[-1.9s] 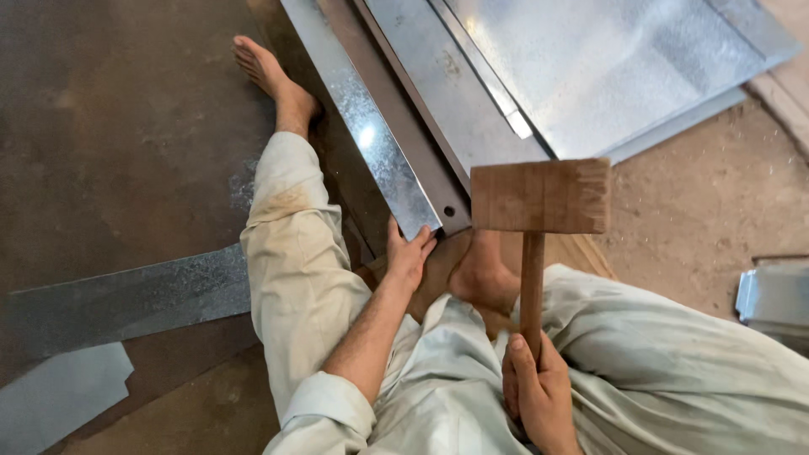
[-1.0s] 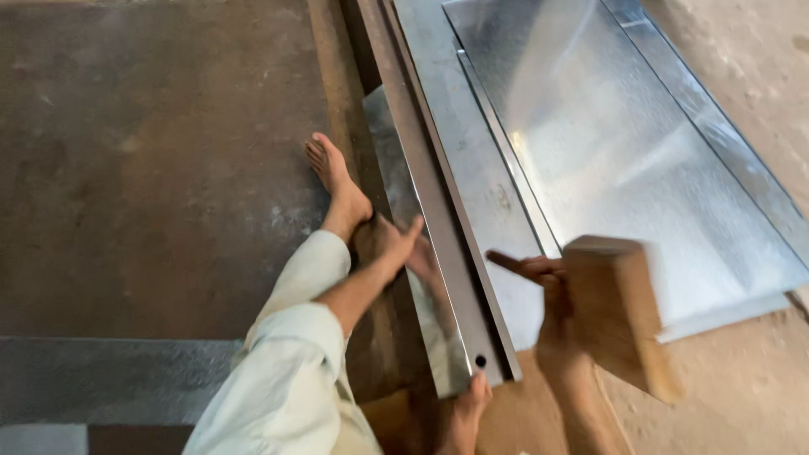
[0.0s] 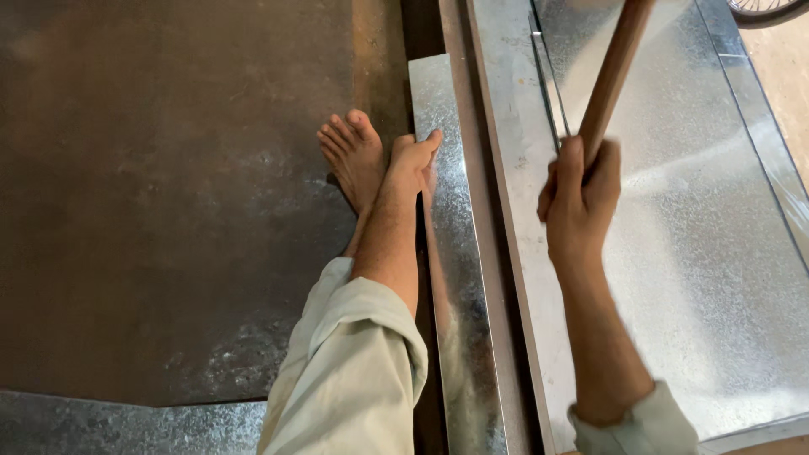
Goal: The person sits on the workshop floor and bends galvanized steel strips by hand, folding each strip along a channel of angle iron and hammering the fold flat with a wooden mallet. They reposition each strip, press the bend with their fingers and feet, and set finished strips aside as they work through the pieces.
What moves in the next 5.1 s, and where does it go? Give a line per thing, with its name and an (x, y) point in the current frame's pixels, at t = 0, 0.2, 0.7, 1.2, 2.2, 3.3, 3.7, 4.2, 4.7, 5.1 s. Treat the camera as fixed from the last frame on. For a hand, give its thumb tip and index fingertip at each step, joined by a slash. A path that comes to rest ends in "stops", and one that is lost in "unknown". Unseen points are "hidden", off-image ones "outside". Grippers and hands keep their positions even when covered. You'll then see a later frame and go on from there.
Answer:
wooden mallet: (619, 57) (525, 26) (544, 47) (583, 58) (599, 152) (662, 236) (544, 242) (557, 292) (543, 365) (529, 446)
long folded galvanized steel strips: (455, 259) (453, 258) (454, 257) (453, 262) (444, 259) (437, 277) (440, 271) (432, 264) (424, 263) (420, 282)
left hand: (443, 121)/(445, 127) (446, 122)/(449, 129) (444, 123)/(445, 130) (446, 120)/(447, 131) (446, 117)/(439, 133) (443, 228)/(434, 156) (447, 230)/(440, 152) (439, 229)/(429, 155) (438, 228)/(427, 158) (436, 269)/(422, 216)
right hand: (566, 153)/(560, 165) (516, 106)/(528, 117) (517, 135)/(524, 150) (529, 155)/(536, 173) (541, 249)/(543, 266) (575, 322)/(575, 323) (534, 343)/(544, 356) (551, 404)/(557, 415) outside outside

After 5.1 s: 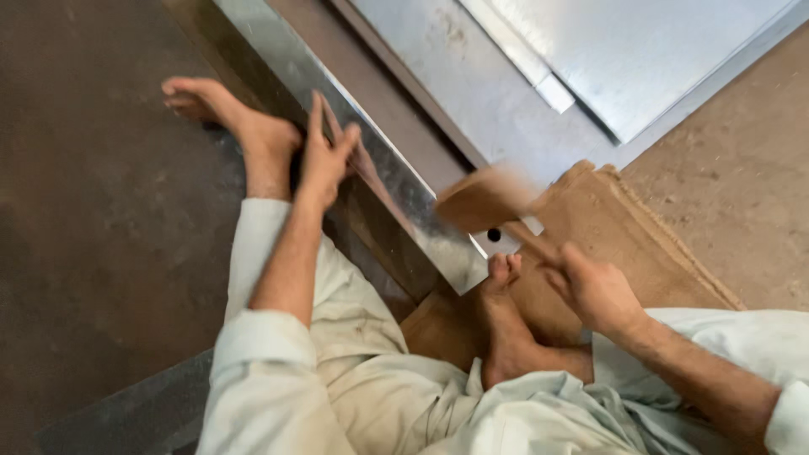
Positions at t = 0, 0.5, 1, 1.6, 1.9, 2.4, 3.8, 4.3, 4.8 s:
wooden mallet: (493, 209) (491, 159) (503, 189) (747, 111) (568, 49) (472, 137) (490, 92) (446, 124) (364, 3)
long folded galvanized steel strips: (354, 152) (348, 130) (339, 116) (352, 131) (355, 130) (359, 133) (355, 144) (364, 122) (371, 106)
left hand: (353, 132)/(316, 98) (458, 247)/(436, 242) (423, 211)/(387, 196) (424, 215)/(393, 195) (424, 216)/(390, 200) (428, 215)/(399, 194) (448, 240)/(425, 235) outside/(263, 20) outside
right hand: (549, 267)/(563, 262) (525, 227)/(541, 226) (531, 257)/(546, 263) (584, 225)/(581, 221) (571, 210)/(570, 217) (544, 219)/(540, 211) (468, 177)/(479, 162) (490, 202)/(498, 194) (407, 81)/(427, 101)

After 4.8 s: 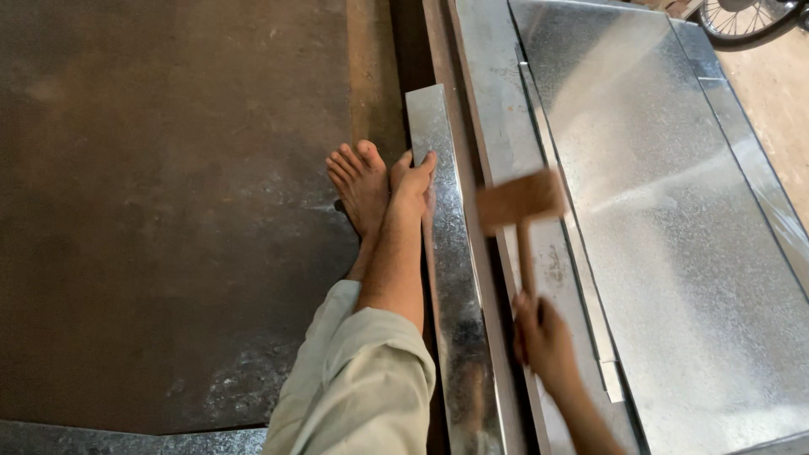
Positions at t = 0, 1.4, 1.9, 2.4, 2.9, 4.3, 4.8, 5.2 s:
wooden mallet: (522, 217) (534, 54) (624, 165) (621, 236) (534, 147) (625, 274) (636, 413) (769, 371)
long folded galvanized steel strips: (451, 272) (446, 276) (448, 282) (445, 279) (445, 272) (452, 294) stops
left hand: (439, 143)/(434, 137) (442, 145)/(415, 117) (440, 179)/(432, 125) (438, 180)/(428, 124) (435, 180)/(429, 124) (450, 255)/(437, 185) stops
right hand: (520, 297)/(519, 319) (513, 129)/(511, 155) (569, 287)/(555, 303) (586, 341)/(565, 366) (542, 224)/(529, 251) (580, 413)/(574, 427) outside (630, 441)/outside

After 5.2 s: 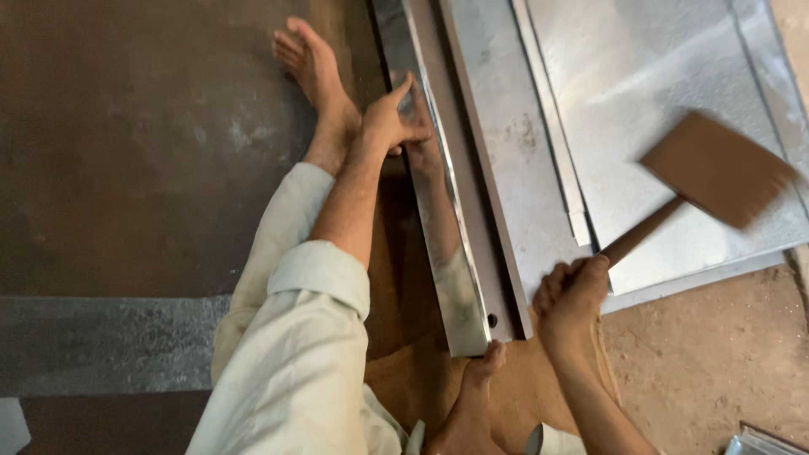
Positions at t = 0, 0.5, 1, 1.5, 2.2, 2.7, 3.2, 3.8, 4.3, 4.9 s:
wooden mallet: (702, 183) (596, 80) (516, 37) outside outside (540, 101) (792, 112) (646, 212) (661, 190) (612, 157)
long folded galvanized steel strips: (434, 171) (435, 169) (433, 173) (429, 171) (430, 173) (424, 174) (430, 167) (419, 149) (429, 144) (429, 177)
left hand: (428, 136)/(409, 68) (432, 133)/(414, 59) (430, 145)/(413, 73) (433, 143)/(414, 69) (429, 145)/(411, 78) (424, 137)/(404, 68) (451, 270)/(431, 195) (432, 226)/(411, 153) (442, 228)/(419, 156) (443, 237)/(420, 170)
right hand: (584, 264)/(557, 293) (545, 182)/(527, 211) (505, 126)/(493, 150) (482, 47)/(476, 78) (499, 47)/(485, 78) (513, 201)/(508, 217) (666, 241)/(637, 256) (551, 271)/(540, 283) (619, 288)/(594, 308) (520, 241)/(514, 255)

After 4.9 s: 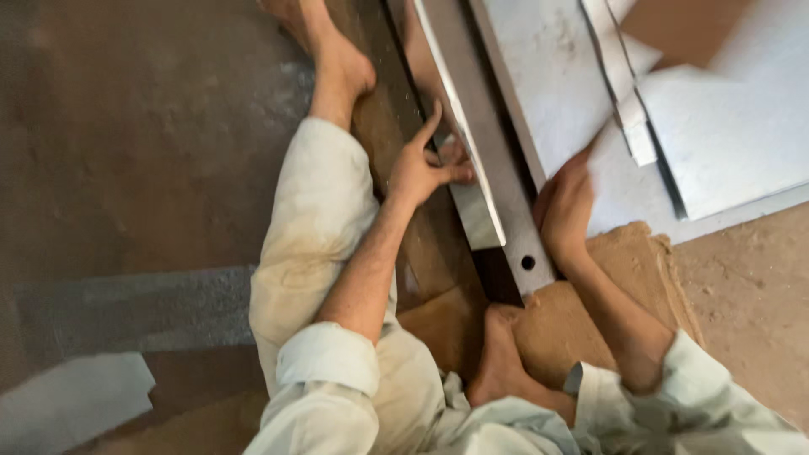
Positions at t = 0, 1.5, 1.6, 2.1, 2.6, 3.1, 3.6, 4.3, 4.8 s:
wooden mallet: (670, 38) (555, 4) outside (578, 183) stops
long folded galvanized steel strips: (445, 114) (446, 94) (447, 97) (440, 109) (686, 307) (651, 284) (631, 311) (509, 167) (481, 131)
left hand: (468, 177)/(435, 107) (458, 162)/(427, 97) (458, 164)/(427, 99) (479, 152)/(455, 133) (521, 215)/(496, 113) (541, 205)/(498, 97) (542, 203)/(487, 102) (503, 156)/(433, 108) (481, 154)/(441, 128)
right hand: (560, 169)/(556, 185) (547, 124)/(544, 143) (565, 84)/(546, 110) (563, 213)/(578, 212) (509, 328)/(509, 277) (517, 309)/(517, 262) (528, 310)/(542, 250) (472, 231)/(520, 188) (474, 234)/(493, 195)

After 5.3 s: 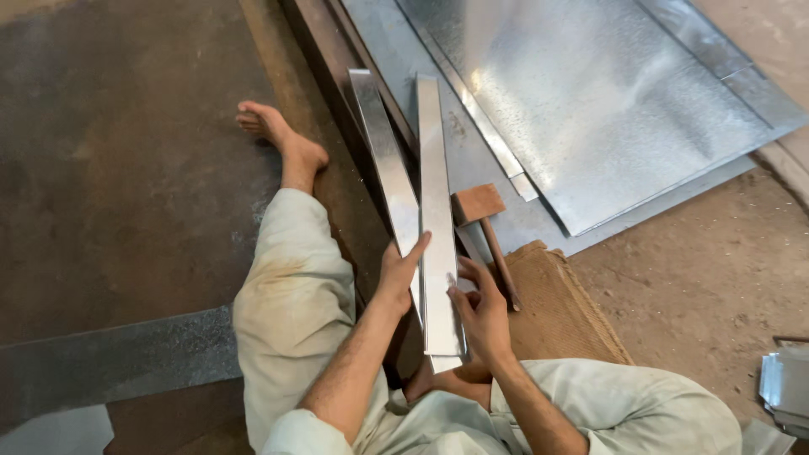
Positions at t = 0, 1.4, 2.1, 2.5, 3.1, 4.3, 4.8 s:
long folded galvanized steel strips: (423, 221) (505, 221) (649, 158) (644, 181) (644, 181) hidden hidden
left hand: (425, 237)/(424, 232) (468, 237)/(428, 203) (330, 279)/(322, 252) (343, 142)/(264, 107) (419, 250)/(415, 245) (199, 321)/(141, 357) (281, 345)/(268, 293)
right hand: (451, 291)/(462, 262) (487, 323)/(491, 305) (594, 250)/(584, 244) (587, 252)/(596, 260) (606, 250)/(627, 243) (422, 281)/(420, 272) (339, 310)/(336, 297)

